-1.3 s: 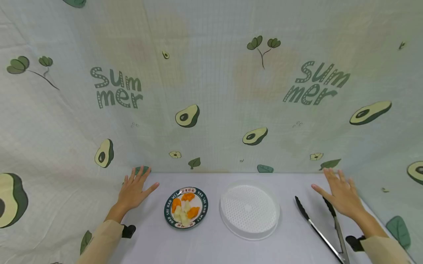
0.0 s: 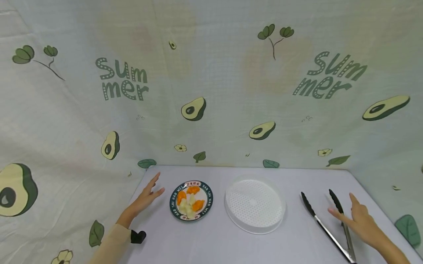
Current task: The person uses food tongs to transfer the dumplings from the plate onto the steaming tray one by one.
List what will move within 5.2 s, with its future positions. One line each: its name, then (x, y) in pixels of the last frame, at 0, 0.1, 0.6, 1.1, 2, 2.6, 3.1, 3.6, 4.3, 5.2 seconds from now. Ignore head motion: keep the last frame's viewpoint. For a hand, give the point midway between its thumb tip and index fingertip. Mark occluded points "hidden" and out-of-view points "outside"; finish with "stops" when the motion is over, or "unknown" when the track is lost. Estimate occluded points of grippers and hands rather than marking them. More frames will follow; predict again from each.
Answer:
metal tongs with black tips: (334, 227) (334, 227) (334, 227) (334, 227) (333, 224) (326, 216) (308, 208) (279, 206) (243, 211) (225, 215)
left hand: (160, 183) (162, 184) (169, 189) (175, 191) (176, 194) stops
right hand: (349, 203) (348, 205) (341, 212) (339, 221) (340, 219) (329, 209) (308, 202) (278, 202) (241, 208) (222, 217)

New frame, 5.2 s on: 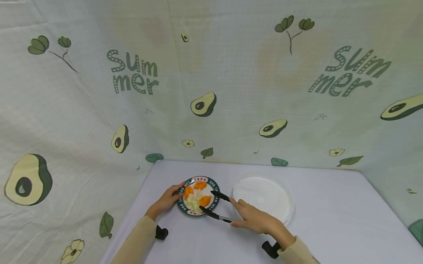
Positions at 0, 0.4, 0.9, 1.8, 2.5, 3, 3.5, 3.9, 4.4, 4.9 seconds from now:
metal tongs with black tips: (233, 213) (232, 213) (230, 212) (231, 209) (237, 205) (257, 199) (273, 197) (281, 200) stops
orange dumpling: (205, 201) (205, 201) (205, 201) (206, 197) (210, 189) (228, 178) (245, 175) (255, 179) (258, 181) (258, 183)
right hand: (231, 214) (229, 215) (227, 215) (228, 212) (234, 204) (253, 195) (269, 194) (278, 197) (281, 198) (282, 196)

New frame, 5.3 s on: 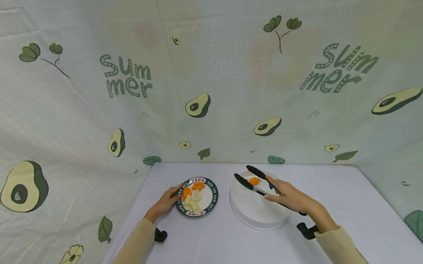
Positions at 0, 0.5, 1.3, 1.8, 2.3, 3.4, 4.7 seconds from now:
metal tongs with black tips: (271, 191) (248, 197) (221, 210) (218, 210) (216, 211) (232, 203) (267, 208)
pale white dumpling: (196, 196) (196, 196) (196, 196) (196, 196) (197, 195) (210, 183) (246, 186)
right hand: (268, 188) (245, 194) (217, 209) (213, 211) (212, 211) (228, 200) (264, 205)

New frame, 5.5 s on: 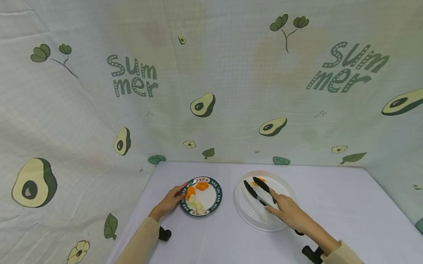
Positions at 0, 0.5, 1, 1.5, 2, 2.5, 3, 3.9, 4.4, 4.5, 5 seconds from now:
metal tongs with black tips: (272, 205) (255, 206) (238, 211) (229, 218) (223, 221) (221, 221) (222, 221) (231, 216) (243, 216) (245, 216) (259, 217)
pale white dumpling: (200, 208) (200, 208) (200, 208) (200, 208) (200, 208) (200, 208) (202, 204) (209, 198) (216, 193) (219, 193) (230, 191)
right hand: (270, 201) (252, 201) (234, 207) (224, 215) (220, 221) (217, 222) (218, 222) (227, 215) (237, 213) (239, 213) (253, 214)

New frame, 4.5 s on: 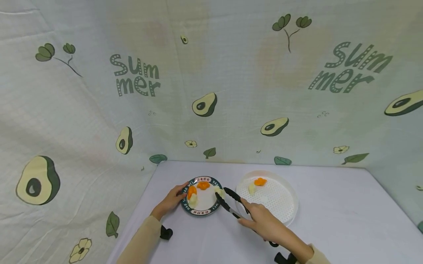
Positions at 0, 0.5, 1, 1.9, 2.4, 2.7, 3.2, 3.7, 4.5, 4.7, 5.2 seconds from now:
metal tongs with black tips: (246, 216) (260, 217) (273, 220) (273, 223) (271, 218) (261, 215) (240, 214) (222, 215) (212, 215) stops
pale white dumpling: (220, 192) (232, 190) (244, 193) (248, 199) stops
right hand: (240, 213) (254, 213) (267, 216) (269, 220) (267, 214) (258, 211) (235, 211) (219, 212) (210, 214) stops

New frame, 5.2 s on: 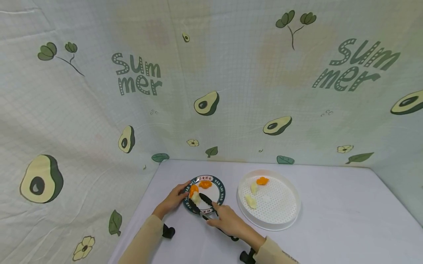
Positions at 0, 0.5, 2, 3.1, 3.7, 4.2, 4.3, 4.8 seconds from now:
metal tongs with black tips: (212, 216) (212, 215) (225, 212) (252, 207) (271, 210) (284, 212) (285, 212) (289, 215)
pale white dumpling: (196, 197) (196, 197) (207, 192) (233, 183) (250, 181) (264, 183) (266, 184) (271, 189)
right hand: (209, 215) (210, 215) (222, 210) (250, 204) (268, 204) (282, 206) (284, 207) (289, 211)

